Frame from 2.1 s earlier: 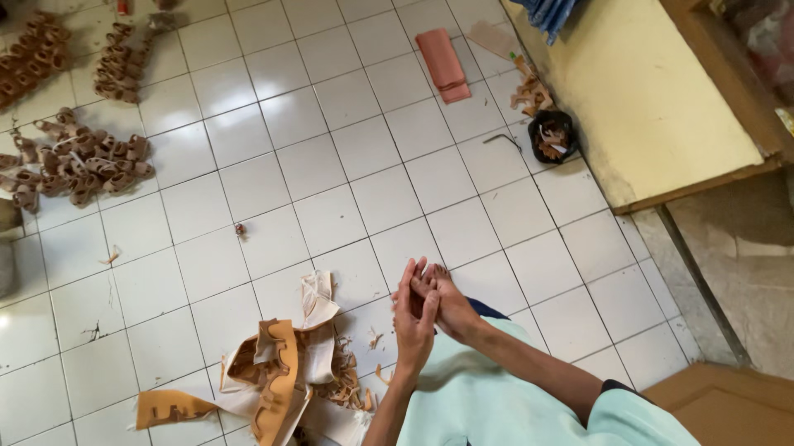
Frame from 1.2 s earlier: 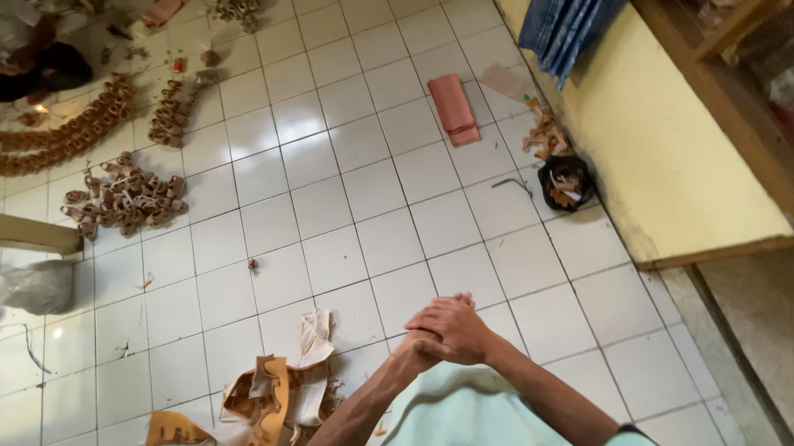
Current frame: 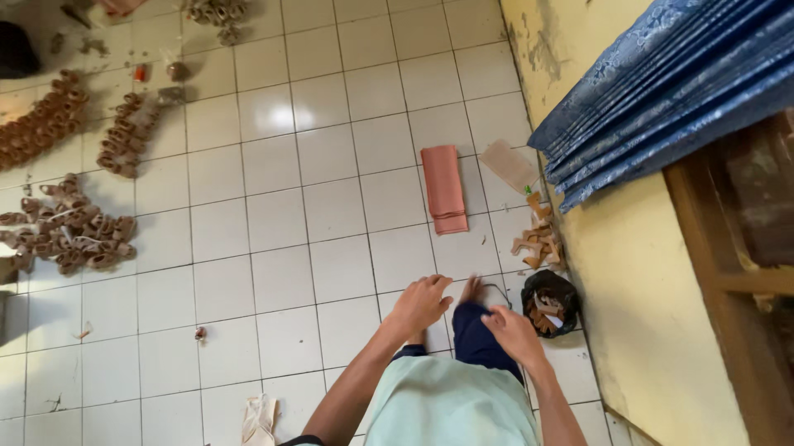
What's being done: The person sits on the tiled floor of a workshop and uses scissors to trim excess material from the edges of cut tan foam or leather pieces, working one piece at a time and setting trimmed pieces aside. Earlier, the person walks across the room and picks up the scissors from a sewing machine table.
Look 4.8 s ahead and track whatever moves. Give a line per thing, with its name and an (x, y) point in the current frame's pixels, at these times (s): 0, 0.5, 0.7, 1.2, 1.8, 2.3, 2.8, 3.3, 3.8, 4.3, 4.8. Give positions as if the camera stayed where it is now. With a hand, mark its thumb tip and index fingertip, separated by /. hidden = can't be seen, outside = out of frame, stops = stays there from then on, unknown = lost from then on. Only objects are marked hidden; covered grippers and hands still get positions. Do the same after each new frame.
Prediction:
folded pink sheets: (443, 188) (443, 188) (443, 188) (441, 190) (401, 84) outside outside outside outside outside hidden
left hand: (449, 300)/(448, 282) (443, 206)/(426, 203) (443, 191)/(427, 195) (438, 191)/(435, 200) (365, 131)/(363, 141) outside outside outside outside outside outside
right hand: (483, 317)/(490, 307) (463, 184)/(474, 186) (447, 179)/(462, 185) (430, 176)/(438, 182) (377, 62)/(377, 75) outside outside outside outside outside outside

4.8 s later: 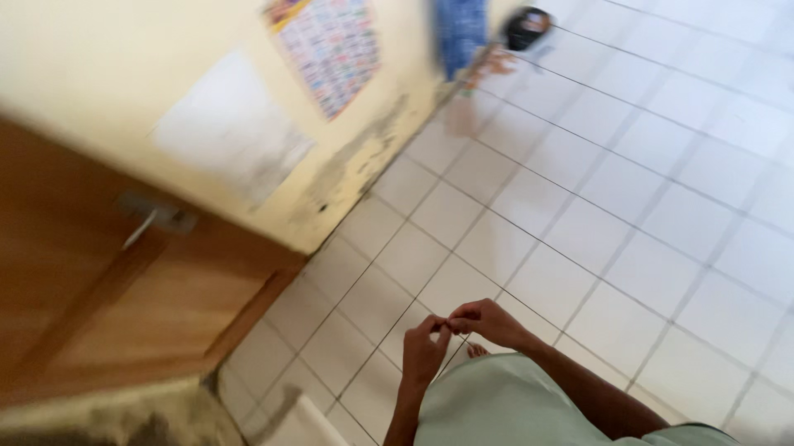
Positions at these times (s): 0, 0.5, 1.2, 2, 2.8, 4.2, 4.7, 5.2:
left hand: (449, 324)/(448, 322) (505, 230)/(505, 234) (522, 100)/(518, 102) (557, 21)/(560, 30) outside outside outside outside
right hand: (454, 322)/(451, 324) (512, 231)/(504, 233) (576, 82)/(567, 91) outside outside outside outside outside

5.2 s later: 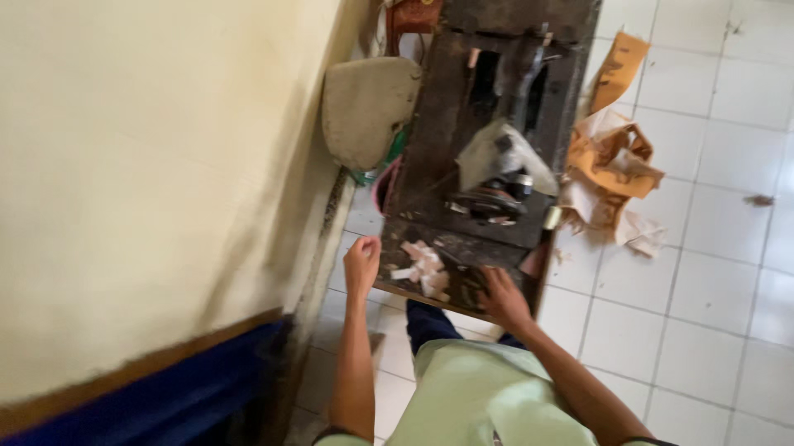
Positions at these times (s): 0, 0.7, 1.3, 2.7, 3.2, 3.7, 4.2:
large metal scissors: (474, 282) (471, 277) (478, 288) (476, 318) (539, 393) (613, 392) (692, 365)
gray heart-shaped cushion: (366, 109) (366, 109) (371, 115) (346, 304) (447, 370) (580, 349) (601, 325)
left hand: (381, 233)/(377, 232) (379, 207)/(373, 213) (381, 160)/(375, 169) (354, 294)/(344, 306) (444, 394)/(441, 375) (603, 432)/(596, 420) (623, 329)/(612, 320)
right hand: (470, 287)/(476, 252) (470, 290)/(485, 266) (476, 305)/(492, 282) (469, 328)/(485, 313) (527, 394)/(538, 385) (605, 377)/(610, 376) (685, 352)/(678, 349)

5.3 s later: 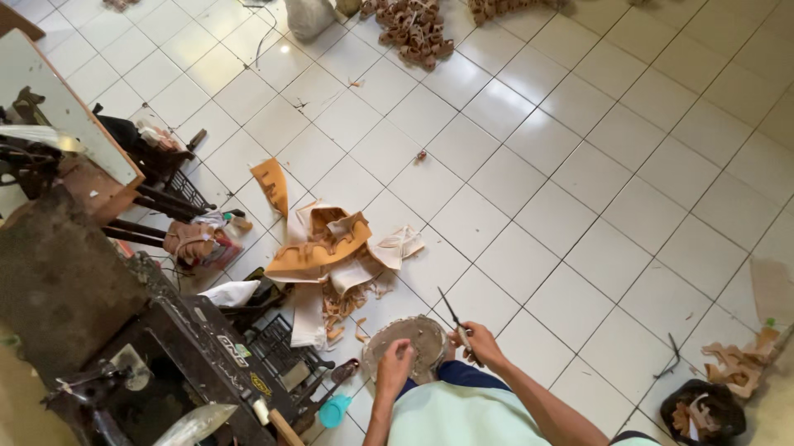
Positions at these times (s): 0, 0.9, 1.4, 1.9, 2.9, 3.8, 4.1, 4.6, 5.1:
large metal scissors: (459, 326) (458, 397) (435, 391) (447, 378) (538, 339) (546, 254) (554, 193) (598, 168) (582, 143)
gray heart-shaped cushion: (407, 346) (403, 358) (405, 358) (404, 355) (454, 324) (496, 314) stops
left hand: (417, 333)/(413, 323) (404, 402)/(399, 389) (400, 427)/(393, 419) (408, 363)/(396, 357) (533, 370)/(524, 350) (520, 258)/(517, 247) (523, 220)/(517, 218) (554, 213)/(545, 214) (541, 205)/(534, 205)
right hand: (438, 322)/(441, 324) (437, 388)/(433, 382) (415, 392)/(422, 390) (430, 366)/(436, 365) (535, 319)/(530, 323) (531, 236)/(528, 243) (538, 182)/(536, 192) (584, 160)/(579, 166) (567, 138)/(565, 146)

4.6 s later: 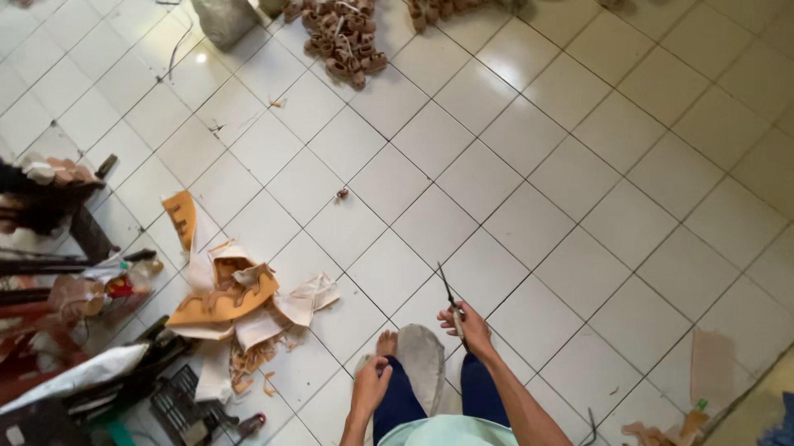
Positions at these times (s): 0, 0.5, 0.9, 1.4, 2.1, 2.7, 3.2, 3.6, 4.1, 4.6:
large metal scissors: (452, 304) (438, 269) (402, 244) (404, 234) (416, 220) (387, 217) (353, 232) (395, 242) (386, 252) hidden
bunch of tan patterned strips: (226, 301) (226, 301) (226, 301) (226, 301) (226, 301) (226, 301) (223, 302) (233, 288) (332, 269) (376, 276)
left hand: (399, 352)/(394, 347) (383, 342)/(381, 337) (361, 272)/(361, 272) (365, 260)/(364, 259) (359, 231)/(358, 235) (349, 225)/(347, 224) (280, 279)/(243, 276) (247, 249)/(241, 252) (371, 268)/(367, 252) (258, 292)/(244, 292)
right hand: (434, 295)/(435, 295) (418, 265)/(423, 266) (380, 234)/(390, 237) (382, 221)/(392, 225) (398, 207)/(405, 215) (371, 211)/(378, 215) (335, 233)/(342, 228) (388, 243)/(390, 237) (374, 226)/(367, 221) (431, 240)/(430, 230)

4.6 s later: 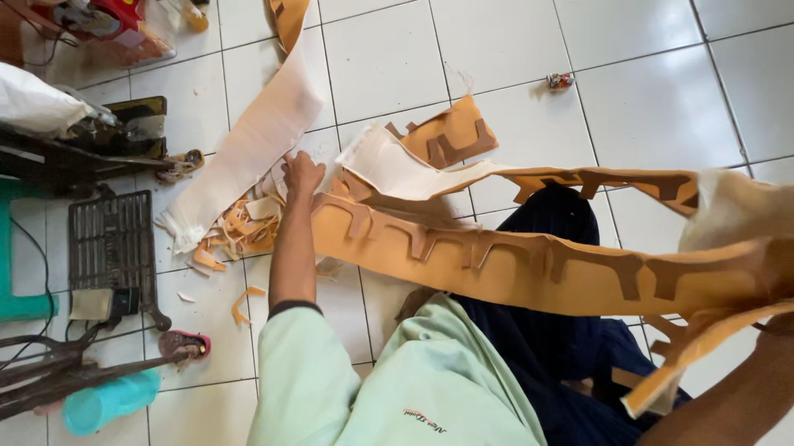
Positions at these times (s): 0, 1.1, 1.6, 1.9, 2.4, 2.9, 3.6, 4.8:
large metal scissors: hidden (711, 221) (749, 314) (773, 370) outside (704, 350) outside (690, 437)
bunch of tan patterned strips: (558, 266) (542, 241) (661, 355) (744, 435) outside stops
tan strip with white backing: (254, 130) (275, 32) outside outside outside stops
tan strip with interlocking brown cutouts: (440, 139) (440, 139) (440, 139) (440, 139) (440, 139) (453, 180) outside outside
left hand: (327, 161)/(305, 148) (248, 46)/(235, 56) outside outside (722, 330)/(721, 306) (433, 190)/(404, 160) outside (707, 365)/(703, 371)
right hand: outside/(787, 255) (654, 220)/(681, 200) unknown

